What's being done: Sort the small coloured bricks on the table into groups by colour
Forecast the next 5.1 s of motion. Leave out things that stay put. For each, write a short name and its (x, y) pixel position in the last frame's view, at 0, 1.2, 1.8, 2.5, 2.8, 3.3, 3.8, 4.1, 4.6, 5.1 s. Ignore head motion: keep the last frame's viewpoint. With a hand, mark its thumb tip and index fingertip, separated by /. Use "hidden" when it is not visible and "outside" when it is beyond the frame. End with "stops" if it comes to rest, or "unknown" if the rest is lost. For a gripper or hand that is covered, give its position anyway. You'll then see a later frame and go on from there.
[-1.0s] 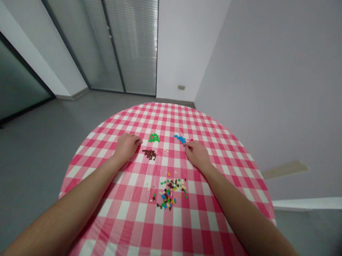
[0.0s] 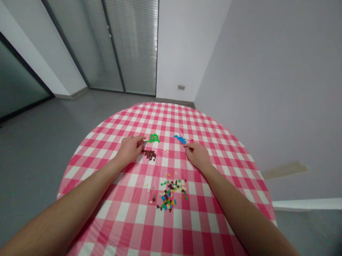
small green brick: (154, 188) hidden hidden (143, 141) (143, 138) (145, 138) (146, 138) (147, 139) (145, 142) (146, 142)
left hand: (141, 144)/(146, 138) (154, 180)/(158, 186) (155, 187)/(155, 194) (144, 142)/(143, 143) (142, 139)/(144, 139) (144, 141)/(146, 137) (145, 140)/(146, 136) (146, 141)/(148, 139) (142, 143)/(145, 144) (143, 143)/(146, 144)

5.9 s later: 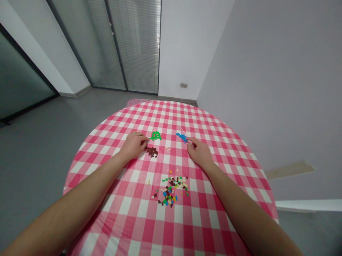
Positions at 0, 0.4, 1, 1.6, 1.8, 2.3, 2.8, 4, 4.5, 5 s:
green brick: (165, 181) (165, 181) (165, 181) (167, 175) (167, 174) (165, 174) (164, 174) (166, 173) stops
left hand: (146, 141)/(149, 142) (148, 141)/(151, 143) (157, 159)/(161, 162) (165, 178)/(166, 182) (164, 175)/(167, 179) (164, 176)/(163, 175) (162, 180)/(161, 181) (164, 175)/(164, 177) stops
right hand: (189, 144)/(186, 139) (181, 166)/(177, 168) (169, 180)/(167, 181) (173, 176)/(167, 177) (173, 174)/(167, 175) (168, 175)/(165, 175) (170, 174)/(167, 177) (168, 173)/(168, 175) (170, 171)/(170, 173) (168, 173)/(167, 175)

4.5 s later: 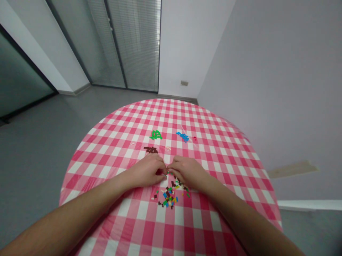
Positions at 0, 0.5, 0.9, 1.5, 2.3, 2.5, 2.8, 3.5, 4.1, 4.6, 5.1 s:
green brick: (167, 171) (166, 171) (166, 173) (165, 172) (161, 155) (150, 141) (148, 140) (148, 137) (151, 138) stops
small yellow brick: hidden hidden hidden hidden (171, 169) (171, 169) (171, 169) (172, 167) (172, 166) (189, 146) (189, 148)
left hand: (165, 175)/(165, 177) (163, 174)/(165, 175) (163, 174)/(164, 176) (164, 172)/(165, 174) (159, 154)/(158, 158) (149, 141)/(148, 144) (148, 139)/(147, 143) (145, 139)/(149, 135) (146, 142)/(151, 137) (148, 144)/(153, 145) (151, 148)/(157, 151)
right hand: (171, 171)/(171, 174) (169, 174)/(168, 175) (169, 174)/(168, 175) (169, 171)/(168, 173) (176, 158)/(173, 157) (175, 160)/(172, 161) (173, 168)/(169, 169) (175, 167)/(171, 170) (177, 167)/(172, 169) (191, 147)/(187, 148) (180, 171)/(177, 175)

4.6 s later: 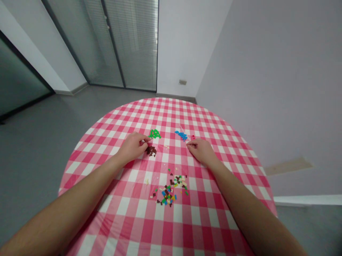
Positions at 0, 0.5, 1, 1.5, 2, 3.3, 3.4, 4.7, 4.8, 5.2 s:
tiny cream brick: (177, 169) (176, 168) (178, 164) (174, 156) (175, 161) (175, 155) (175, 155) (171, 156) (170, 155) (168, 151)
left hand: (146, 142)/(151, 143) (149, 147)/(155, 149) stops
right hand: (189, 146)/(185, 146) (179, 169)/(175, 173) (181, 166)/(177, 168) (175, 156)/(173, 158) (180, 163)/(174, 165) (176, 155)/(175, 157) (176, 155)/(175, 157) (173, 159)/(170, 160) (172, 158)/(169, 159) (170, 156)/(167, 155)

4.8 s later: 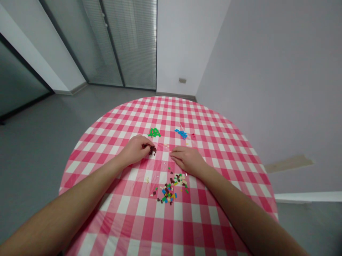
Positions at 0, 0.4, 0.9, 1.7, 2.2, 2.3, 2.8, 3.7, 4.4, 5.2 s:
small cream brick: (148, 180) (148, 180) (147, 180) (161, 153) (164, 157) (164, 158) (164, 157) (169, 150) (167, 147) (166, 147)
tiny cream brick: hidden hidden hidden (148, 183) (148, 183) (148, 183) (148, 183) (148, 183) (150, 183) (164, 157)
left hand: (149, 146)/(155, 149) (149, 146)/(155, 149) (147, 180)/(151, 183) (162, 155)/(161, 153) (165, 158)/(163, 156) (164, 158)/(164, 157) (162, 161)/(163, 158) (148, 162)/(154, 167) (150, 182)/(152, 185) (164, 158)/(163, 159)
right hand: (172, 157)/(169, 158) (170, 155)/(167, 154) (173, 152)/(168, 149) (170, 155)/(166, 150) (166, 160)/(163, 157) (166, 160)/(163, 158) (167, 160)/(163, 158) (173, 154)/(168, 153) (172, 153)/(167, 145) (166, 160)/(164, 159)

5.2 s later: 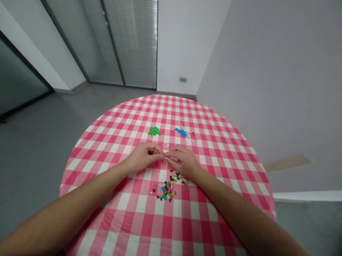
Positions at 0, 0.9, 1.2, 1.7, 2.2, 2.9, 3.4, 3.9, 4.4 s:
tiny cream brick: (164, 155) (165, 154) (172, 149) (169, 146) stops
tiny pale pink brick: (164, 161) (164, 161) (164, 161) (164, 161) (164, 161) (165, 161) (166, 161) (166, 157) (137, 131)
left hand: (164, 156)/(163, 157) (164, 155)/(166, 157) (161, 151)/(163, 153) (160, 152)/(162, 155) (160, 152)/(162, 155) (164, 164)/(168, 164) (165, 161)/(166, 165) (161, 162)/(165, 162) (140, 133)/(138, 134)
right hand: (166, 158)/(163, 157) (167, 156)/(164, 154) (173, 149)/(172, 150) (173, 149)/(170, 148) (173, 149)/(172, 150) (172, 151)/(169, 148) (172, 151)/(168, 144) stops

